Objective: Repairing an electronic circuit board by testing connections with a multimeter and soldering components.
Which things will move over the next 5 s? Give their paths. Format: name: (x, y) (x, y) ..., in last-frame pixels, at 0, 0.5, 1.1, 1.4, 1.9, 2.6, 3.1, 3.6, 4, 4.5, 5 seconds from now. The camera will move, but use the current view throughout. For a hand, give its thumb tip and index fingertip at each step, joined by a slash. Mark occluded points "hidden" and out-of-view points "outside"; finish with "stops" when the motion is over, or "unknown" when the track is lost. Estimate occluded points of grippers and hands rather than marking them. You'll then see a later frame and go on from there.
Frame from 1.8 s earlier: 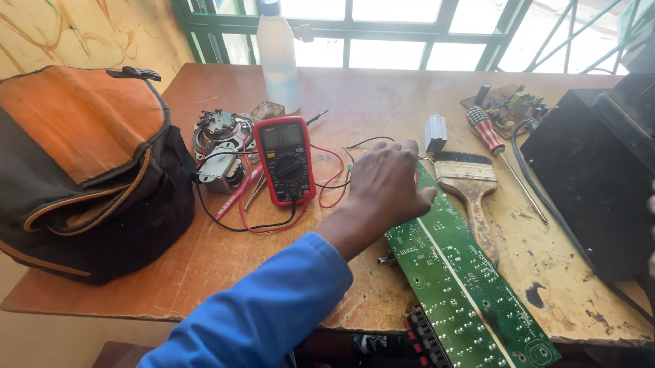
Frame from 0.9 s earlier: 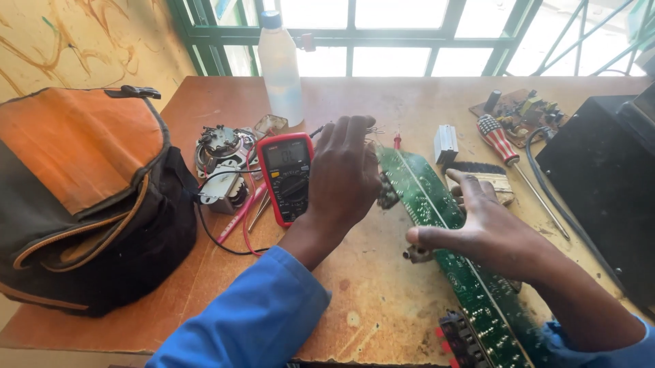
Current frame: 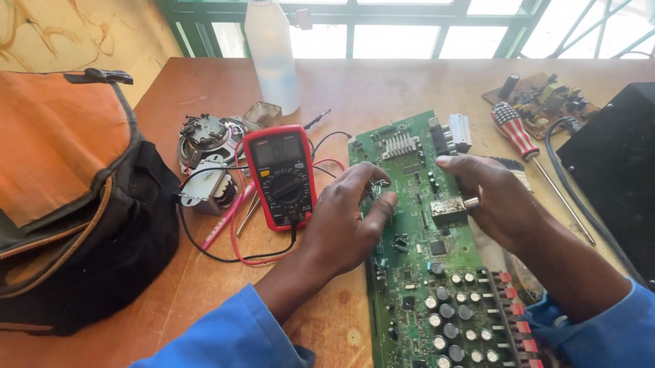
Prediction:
green circuit board: (425, 240) (432, 232) (435, 238) (417, 259) stops
bunch of thin wire pieces: (378, 187) (356, 173) (365, 187) (395, 209) (408, 240) (399, 199) (400, 197) (402, 199) (398, 196) (394, 194) (368, 181)
left hand: (391, 193)/(387, 181) (367, 181)/(363, 167) (361, 211)/(347, 163) (393, 215)/(393, 198) (414, 245)/(416, 236) (388, 219)/(407, 201) (379, 228)/(398, 194) (381, 229)/(399, 197) (376, 230)/(396, 199) (372, 221)/(394, 195) (368, 197)/(375, 187)
right hand: (445, 166)/(435, 168) (464, 192)/(456, 185) (460, 197)/(469, 207) (438, 218)/(455, 226) (433, 223)/(450, 229) (451, 210)/(447, 210) (449, 235)/(420, 242) (452, 240)/(421, 244) (436, 228)/(418, 229) (420, 250)/(421, 240) (426, 255)/(460, 211)

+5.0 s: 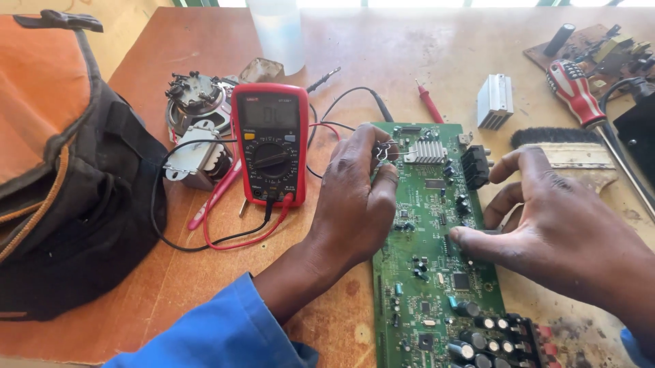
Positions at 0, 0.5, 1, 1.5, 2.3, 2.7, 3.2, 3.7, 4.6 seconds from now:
green circuit board: (435, 245) (531, 255) (526, 272) (451, 232) (454, 238) stops
black multimeter probe: (383, 107) (383, 107) (321, 138) (339, 129) stops
bunch of thin wire pieces: (386, 152) (415, 164) (409, 119) (417, 149) (429, 180) (432, 184) (429, 189) (435, 192) (446, 196)
left hand: (386, 171)/(393, 159) (401, 170)/(411, 146) (368, 126)/(382, 124) (402, 158)/(399, 157) (404, 177)/(406, 170) (408, 177)/(404, 170) (404, 177)/(410, 159) (407, 181)/(411, 169) (428, 196)/(421, 187)
right hand: (450, 240)/(492, 190) (558, 230)/(580, 178) (549, 246)/(564, 196) (464, 207)/(490, 181) (455, 206)/(473, 197) (452, 212)/(472, 200) (450, 214)/(466, 202) (449, 208)/(461, 200) (456, 206)/(457, 186)

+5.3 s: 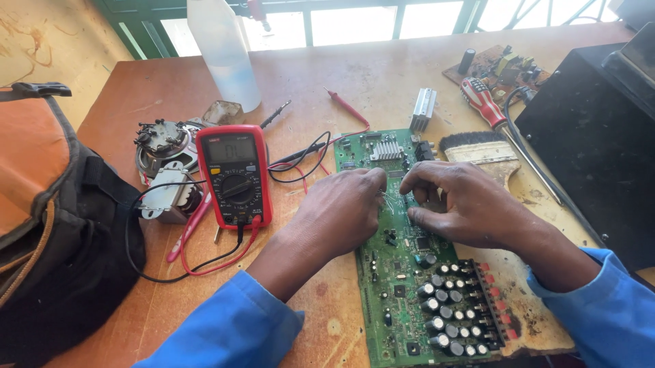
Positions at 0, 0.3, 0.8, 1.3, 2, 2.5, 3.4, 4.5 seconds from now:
green circuit board: (402, 230) (402, 230) (402, 230) (402, 230) (402, 230) (402, 230) (341, 138) (339, 135)
bunch of thin wire pieces: (387, 200) hidden hidden hidden hidden (292, 188) stops
flag-patterned screwdriver: (489, 110) (489, 110) (489, 110) (489, 110) (477, 97) (469, 89) (548, 59) (593, 26)
brown circuit board: (499, 73) (499, 73) (499, 73) (499, 73) (499, 73) (499, 73) (499, 73) (490, 38)
left hand: (375, 199)/(375, 194) (378, 192)/(380, 189) (347, 174)/(363, 158) (336, 193)/(345, 170) (318, 191)/(327, 147) (481, 271)/(452, 205) (418, 194)/(412, 160) outside/(489, 38)
right hand: (410, 211)/(405, 196) (409, 210)/(407, 190) (392, 167)/(390, 167) (381, 160)/(380, 140) (446, 91)/(446, 85) (480, 111)/(483, 89) (542, 72)/(553, 60) (548, 37)/(553, 38)

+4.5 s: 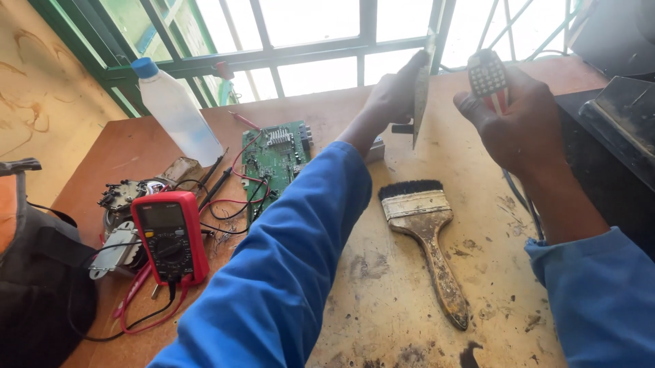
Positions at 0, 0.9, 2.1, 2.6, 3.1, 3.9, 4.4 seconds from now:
flag-patterned screwdriver: (493, 90) (421, 158) (335, 185) stops
wooden-handled paintbrush: (423, 225) (436, 213) (347, 228) (347, 228) (347, 228) hidden hidden
brown circuit board: (421, 94) (353, 308) (335, 354) (327, 337) (322, 314) stops
left hand: (430, 51)/(419, 95) outside/(332, 334) (294, 326)/(286, 310) (280, 307)/(272, 297) (124, 262)/(133, 227) (119, 195)/(130, 178) (100, 196)/(117, 185)
right hand: (459, 99)/(469, 97) (411, 185)/(431, 160) (335, 273)/(325, 227) (353, 231)/(347, 205) (358, 215)/(353, 193) (217, 196)/(201, 192) unknown

